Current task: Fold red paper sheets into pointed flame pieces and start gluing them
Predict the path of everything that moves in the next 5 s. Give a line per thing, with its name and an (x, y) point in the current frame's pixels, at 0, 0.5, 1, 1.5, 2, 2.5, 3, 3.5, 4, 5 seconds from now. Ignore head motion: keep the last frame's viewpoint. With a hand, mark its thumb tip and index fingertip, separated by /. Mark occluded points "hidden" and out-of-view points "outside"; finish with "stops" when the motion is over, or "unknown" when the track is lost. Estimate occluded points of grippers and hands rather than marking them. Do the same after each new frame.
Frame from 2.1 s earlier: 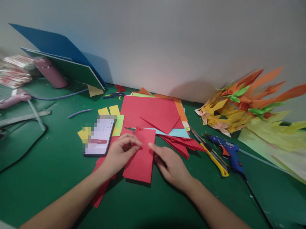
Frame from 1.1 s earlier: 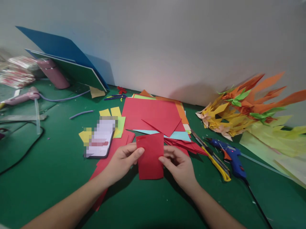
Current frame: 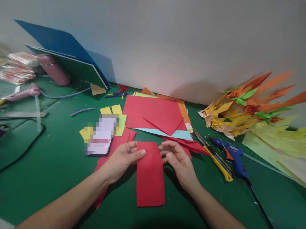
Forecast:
red square paper sheet: (150, 174) (153, 174) (154, 174) (155, 178) (154, 176) (152, 174) (151, 172) (141, 158) (140, 154) (152, 152)
left hand: (152, 151)/(148, 148) (155, 154)/(146, 150) (153, 153)/(142, 152) (149, 151)/(143, 156) (147, 150)/(152, 150) (148, 151)/(153, 151) (147, 150)/(151, 148) (139, 140)/(139, 137) (142, 140)/(137, 130) (148, 150)/(147, 145)
right hand: (166, 154)/(163, 147) (154, 158)/(149, 155) (154, 156)/(150, 152) (154, 154)/(151, 153) (162, 147)/(162, 157) (169, 143)/(163, 152) (164, 146)/(163, 156) (151, 160)/(154, 163) (157, 160)/(154, 150) (161, 152)/(166, 160)

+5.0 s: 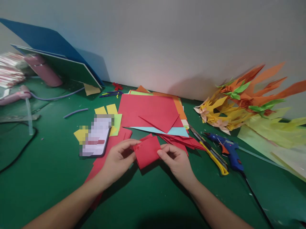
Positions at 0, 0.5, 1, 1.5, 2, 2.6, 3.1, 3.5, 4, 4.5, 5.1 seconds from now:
red square paper sheet: (148, 151) (147, 157) (145, 162) (144, 167) (144, 169) (140, 164) (143, 163) (145, 160) (147, 163) (138, 163) (142, 152)
left hand: (143, 149)/(142, 145) (146, 157)/(150, 146) (142, 151)/(143, 153) (145, 154)/(146, 153) (144, 154)/(145, 156) (141, 148)/(137, 150) (142, 146)/(135, 151) (143, 144)/(136, 150) (142, 148)/(138, 153) (142, 148)/(136, 153) (138, 140)/(133, 138)
right hand: (157, 151)/(162, 159) (156, 152)/(159, 149) (154, 154)/(153, 154) (151, 157)/(150, 159) (151, 159)/(150, 162) (151, 157)/(153, 162) (153, 151)/(154, 158) (150, 154)/(150, 161) (149, 154)/(161, 168) (146, 163)/(154, 177) (146, 164)/(155, 152)

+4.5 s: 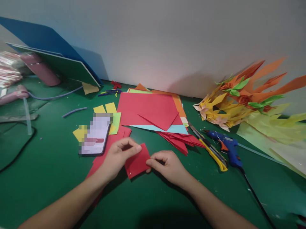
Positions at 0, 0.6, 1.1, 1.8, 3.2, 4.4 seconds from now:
red square paper sheet: (137, 161) (141, 149) (143, 146) (142, 144) (142, 152) (142, 152)
left hand: (141, 146)/(135, 151) (137, 138)/(132, 137) (148, 152)/(146, 145) (146, 153)/(145, 140) (150, 159)/(148, 143) (150, 159)/(147, 143)
right hand: (145, 161)/(153, 174) (145, 161)/(154, 150) (153, 152)/(153, 152) (152, 153)/(151, 153) (155, 155)/(147, 161) (151, 156)/(150, 160)

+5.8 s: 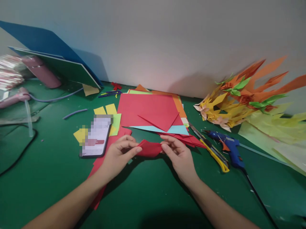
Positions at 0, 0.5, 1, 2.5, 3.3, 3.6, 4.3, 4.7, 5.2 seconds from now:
red square paper sheet: (149, 149) (152, 154) (147, 148) (148, 166) (150, 173) (148, 166) (148, 163) (146, 169) (146, 169)
left hand: (140, 147)/(138, 152) (143, 154)/(132, 155) (135, 141)/(139, 142) (160, 178)/(147, 155) (158, 171)/(149, 167) (157, 173)/(147, 165) (151, 161)/(143, 158) (130, 154)/(137, 142) (135, 151)/(140, 150)
right hand: (161, 145)/(160, 139) (161, 148)/(162, 139) (160, 152)/(168, 136) (154, 174)/(161, 171) (156, 161)/(155, 167) (155, 161)/(151, 159) (157, 150)/(153, 151) (160, 150)/(161, 150) (159, 149)/(159, 145)

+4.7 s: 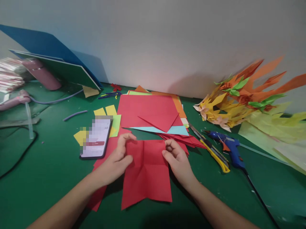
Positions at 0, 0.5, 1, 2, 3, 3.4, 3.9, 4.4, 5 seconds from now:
left hand: (130, 155)/(137, 143) (136, 152)/(140, 151) (143, 181)/(149, 159) (142, 186)/(149, 147) (142, 186)/(149, 147) (146, 186)/(149, 148) (144, 158)/(148, 149) (143, 160)/(147, 145) (144, 158)/(147, 146)
right hand: (160, 151)/(161, 150) (160, 150)/(159, 146) (161, 148)/(158, 150) (154, 158)/(149, 162) (155, 160)/(146, 160) (154, 160)/(147, 161) (152, 157)/(147, 161) (151, 157)/(150, 163) (155, 156)/(158, 166)

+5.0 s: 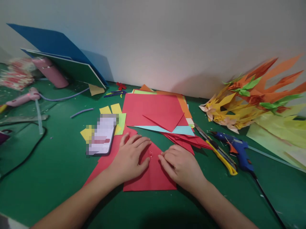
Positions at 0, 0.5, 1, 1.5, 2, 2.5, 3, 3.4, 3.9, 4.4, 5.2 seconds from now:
left hand: (148, 156)/(152, 144) (148, 156)/(151, 145) (138, 145)/(138, 132) (140, 149)/(144, 154) (146, 154)/(149, 158) (148, 156)/(151, 160) (148, 158)/(151, 161) (146, 159)/(151, 160) (147, 160)/(152, 162) (146, 162)/(152, 162) (133, 173)/(138, 159)
right hand: (160, 155)/(162, 165) (158, 152)/(154, 150) (159, 154)/(149, 140) (160, 153)/(150, 140) (160, 152)/(150, 141) (157, 154)/(149, 151) (157, 157)/(148, 149) (156, 157)/(148, 149) (152, 151)/(146, 140) stops

